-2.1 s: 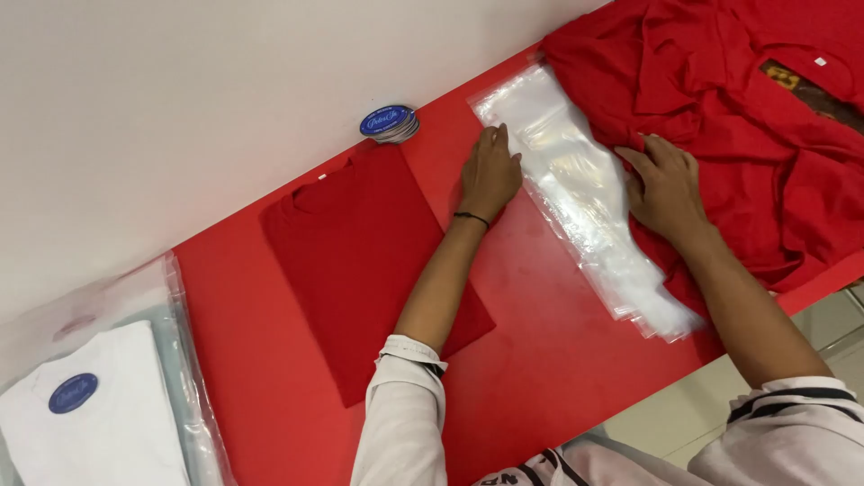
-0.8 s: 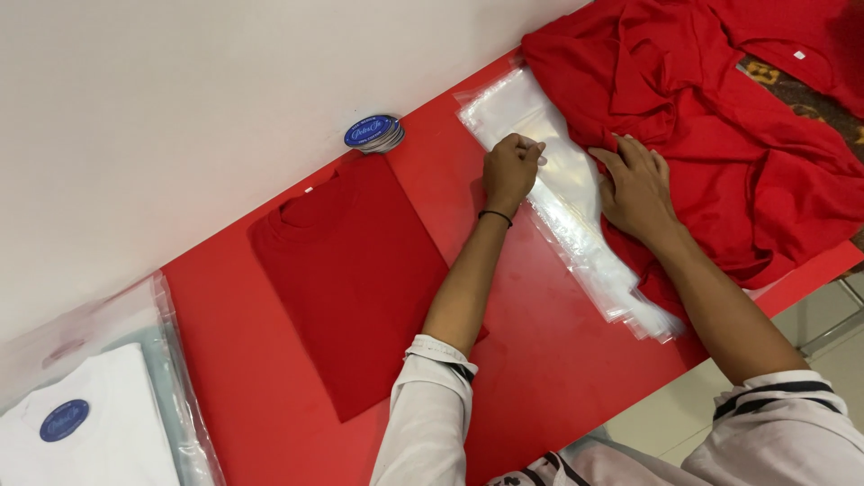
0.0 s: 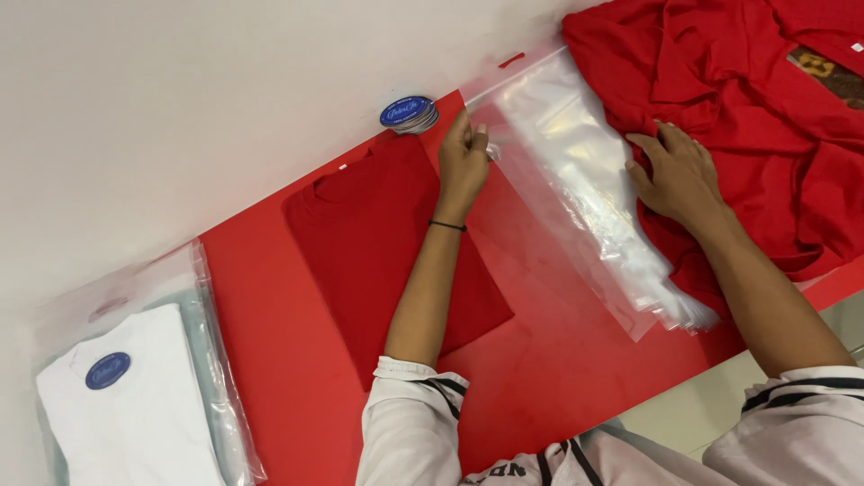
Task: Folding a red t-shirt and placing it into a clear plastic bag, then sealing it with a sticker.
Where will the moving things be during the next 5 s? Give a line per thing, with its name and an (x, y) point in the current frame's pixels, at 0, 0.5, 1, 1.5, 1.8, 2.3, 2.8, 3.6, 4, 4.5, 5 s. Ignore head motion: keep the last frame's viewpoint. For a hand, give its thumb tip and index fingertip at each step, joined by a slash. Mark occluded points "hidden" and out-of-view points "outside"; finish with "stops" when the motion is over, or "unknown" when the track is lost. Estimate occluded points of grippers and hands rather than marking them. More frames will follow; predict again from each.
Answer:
clear plastic bag: (567, 196) (490, 229) (426, 296) (444, 211) (378, 236) (351, 276) (341, 292) stops
left hand: (482, 127)/(485, 135) (377, 167)/(390, 143) (324, 207)/(336, 206) (320, 306)/(316, 303) (212, 268)/(211, 278) (272, 237)/(256, 222) (328, 233)/(335, 214) (348, 231)/(346, 236) (348, 238)/(327, 218) (340, 221)/(332, 208) (353, 217)/(339, 209)
right hand: (632, 166)/(635, 135) (519, 129)/(513, 65) (418, 164)/(415, 161) (477, 44)/(471, 51) (472, 130)/(481, 139) (391, 207)/(392, 203) (366, 226)/(391, 238) (358, 245)/(390, 246) (371, 224)/(363, 214) (364, 232)/(360, 220) (373, 226)/(375, 228)

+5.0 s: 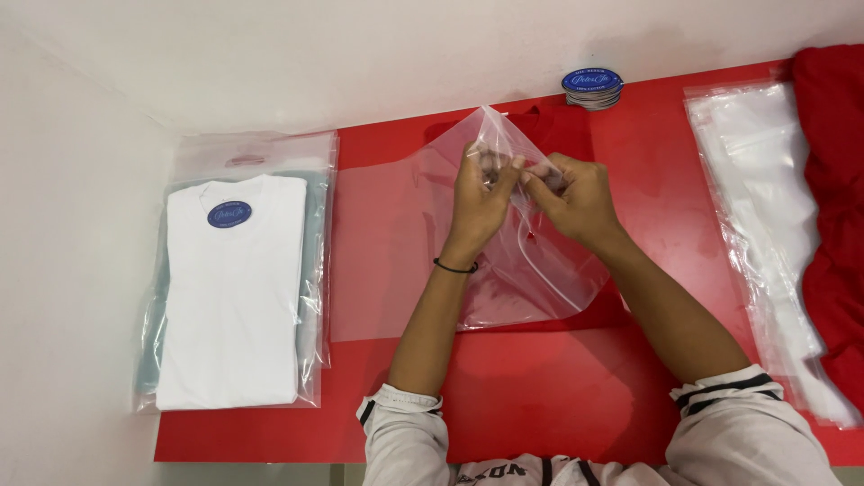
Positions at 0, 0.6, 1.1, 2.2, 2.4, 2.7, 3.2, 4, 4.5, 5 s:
clear plastic bag: (462, 232) (462, 232) (470, 215) (465, 150) (471, 135) (461, 139) (483, 126) (459, 168) (452, 173) (362, 201)
left hand: (513, 162)/(499, 149) (502, 159)/(494, 141) (460, 179)/(455, 140) (496, 167)/(422, 120) (501, 162)/(438, 136) (502, 185)/(495, 201) (423, 170)/(423, 183) (345, 177)/(338, 179) (354, 211)/(346, 210) (216, 197)/(209, 203)
right hand: (528, 178)/(529, 182) (538, 166)/(540, 175) (570, 152)/(570, 136) (544, 161)/(546, 166) (539, 152)/(541, 154) (526, 162)/(533, 161) (589, 155)/(594, 152) (539, 202)/(534, 170) (543, 202)/(543, 163) (503, 210)/(499, 190)

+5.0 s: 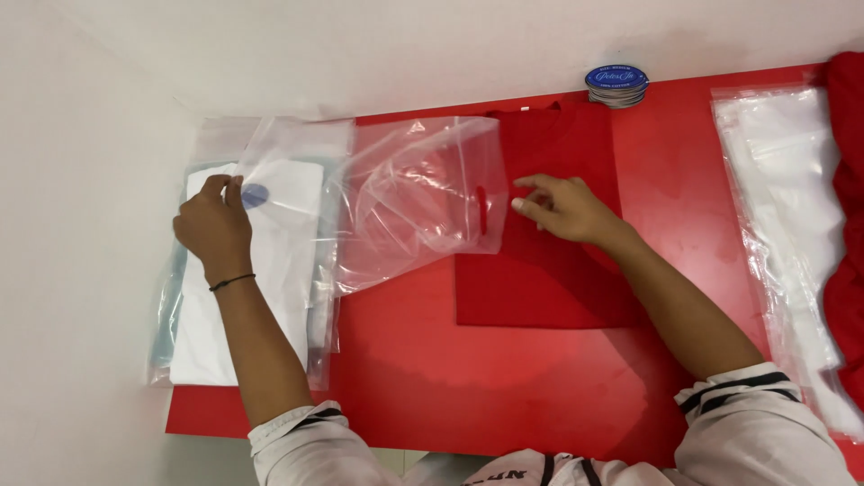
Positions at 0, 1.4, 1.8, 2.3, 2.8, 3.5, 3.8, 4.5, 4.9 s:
folded red t-shirt: (540, 223) (561, 254) (564, 253) (568, 254) (565, 255) (567, 251) (580, 250) (611, 236) (612, 237)
clear plastic bag: (378, 192) (395, 205) (383, 198) stops
left hand: (236, 181)/(228, 186) (472, 231)/(473, 215) (488, 257)/(487, 242) (485, 296)/(476, 272) (484, 297)/(474, 270) (453, 274)/(463, 267) (448, 272)/(455, 261) (455, 276)/(459, 265) (472, 281)/(475, 268)
right hand: (520, 205)/(517, 186) (607, 149)/(612, 135) (606, 146)/(611, 133) (578, 134)/(581, 124) (556, 134)/(558, 139) (496, 230)/(479, 191) (522, 213)/(522, 172) (531, 203)/(537, 160) (568, 184)/(578, 156)

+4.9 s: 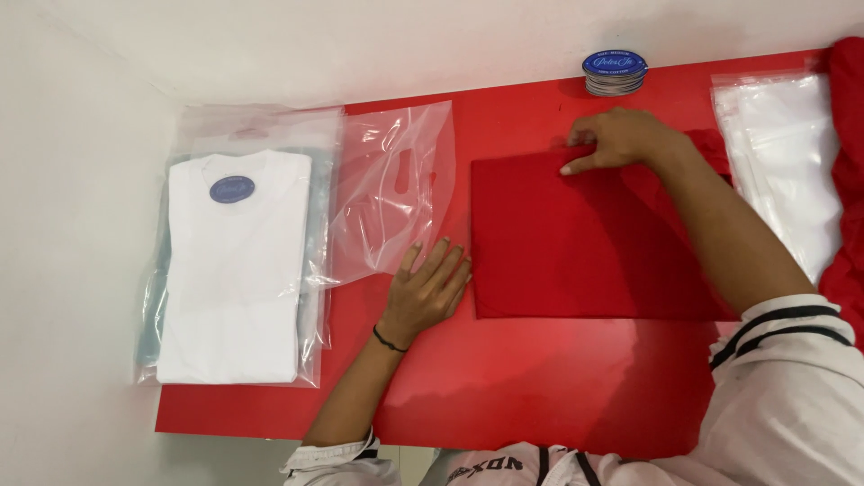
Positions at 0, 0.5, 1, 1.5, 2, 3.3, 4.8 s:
folded red t-shirt: (607, 229) (613, 230) (598, 203) (598, 214) (594, 225) stops
left hand: (465, 275)/(468, 262) (492, 183)/(490, 151) (469, 144)/(474, 148) (463, 202)/(475, 197) (472, 256)/(476, 246) (570, 236)/(572, 190) (473, 238)/(489, 233)
right hand: (563, 174)/(573, 146) (671, 172)/(671, 132) (668, 143)/(688, 122) (738, 191)/(723, 184) (701, 280)/(687, 256) (586, 234)/(599, 180) (704, 254)/(697, 238)

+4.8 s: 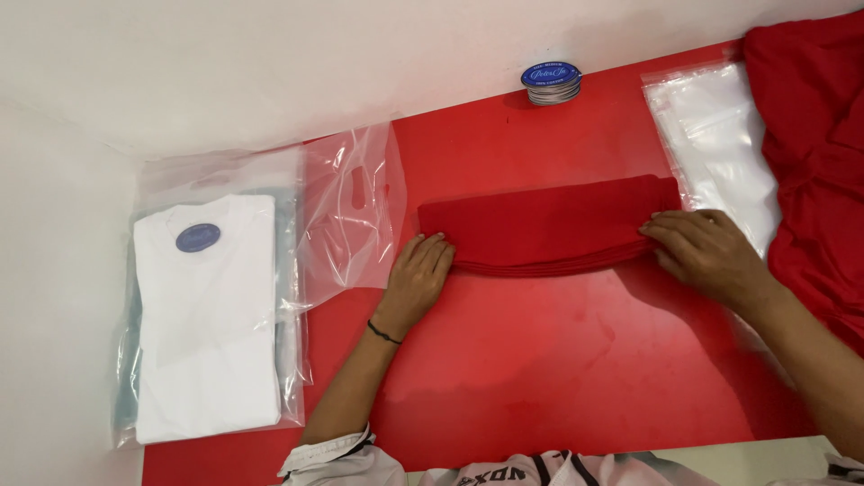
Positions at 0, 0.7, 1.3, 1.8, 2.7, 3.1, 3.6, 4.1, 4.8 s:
folded red t-shirt: (551, 227) (553, 214) (552, 213) (544, 213) (556, 228) (537, 210) (499, 233) (491, 214) (477, 233)
left hand: (437, 256)/(451, 248) (436, 203)/(436, 194) (496, 227)/(476, 193) (478, 225)/(457, 190) (472, 190)/(470, 157) (370, 211)/(330, 186) (339, 223)/(330, 209) (333, 223)/(337, 209) (340, 230)/(349, 213)
right hand: (656, 242)/(646, 229) (645, 159)/(638, 140) (580, 211)/(592, 167) (564, 215)/(561, 164) (532, 206)/(512, 182) (530, 191)/(511, 168) (485, 216)/(465, 188) (483, 189)/(467, 158) (453, 205)/(431, 182)

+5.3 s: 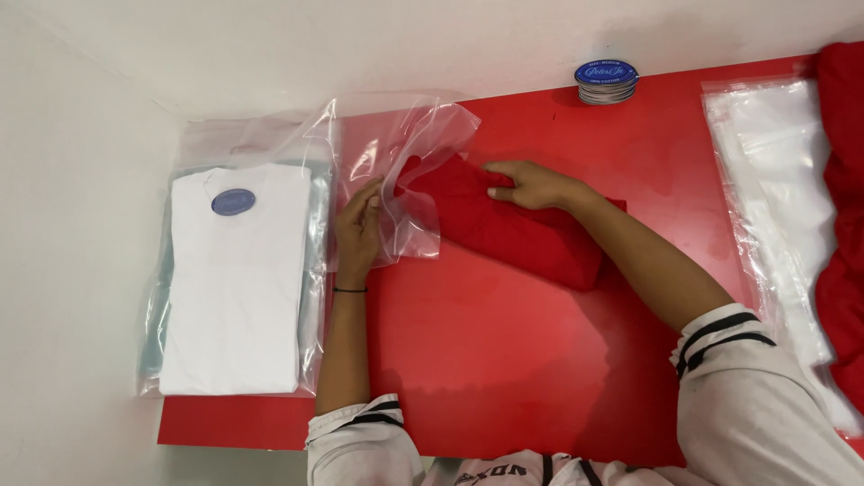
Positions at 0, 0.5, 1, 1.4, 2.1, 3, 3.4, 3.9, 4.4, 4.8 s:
folded red t-shirt: (510, 224) (514, 234) (522, 212) (524, 226) (524, 210) (519, 218) (517, 196) (518, 197) stops
clear plastic bag: (362, 182) (364, 182) (374, 164) (392, 176) (393, 184) (398, 184) (389, 181) stops
left hand: (373, 196)/(385, 183) (382, 200)/(391, 185) (386, 201)/(356, 173) (427, 243)/(379, 186) (438, 255)/(382, 206) (420, 240)/(391, 200) (430, 251)/(383, 202) (400, 229)/(381, 203) stops
right hand: (488, 194)/(474, 172) (488, 207)/(452, 200) (493, 178)/(486, 148) (481, 205)/(479, 182) (483, 183)/(495, 156) (521, 210)/(526, 173) (516, 172)/(516, 144) (524, 175)/(526, 146) (594, 185)/(601, 162) (632, 170)/(629, 168)

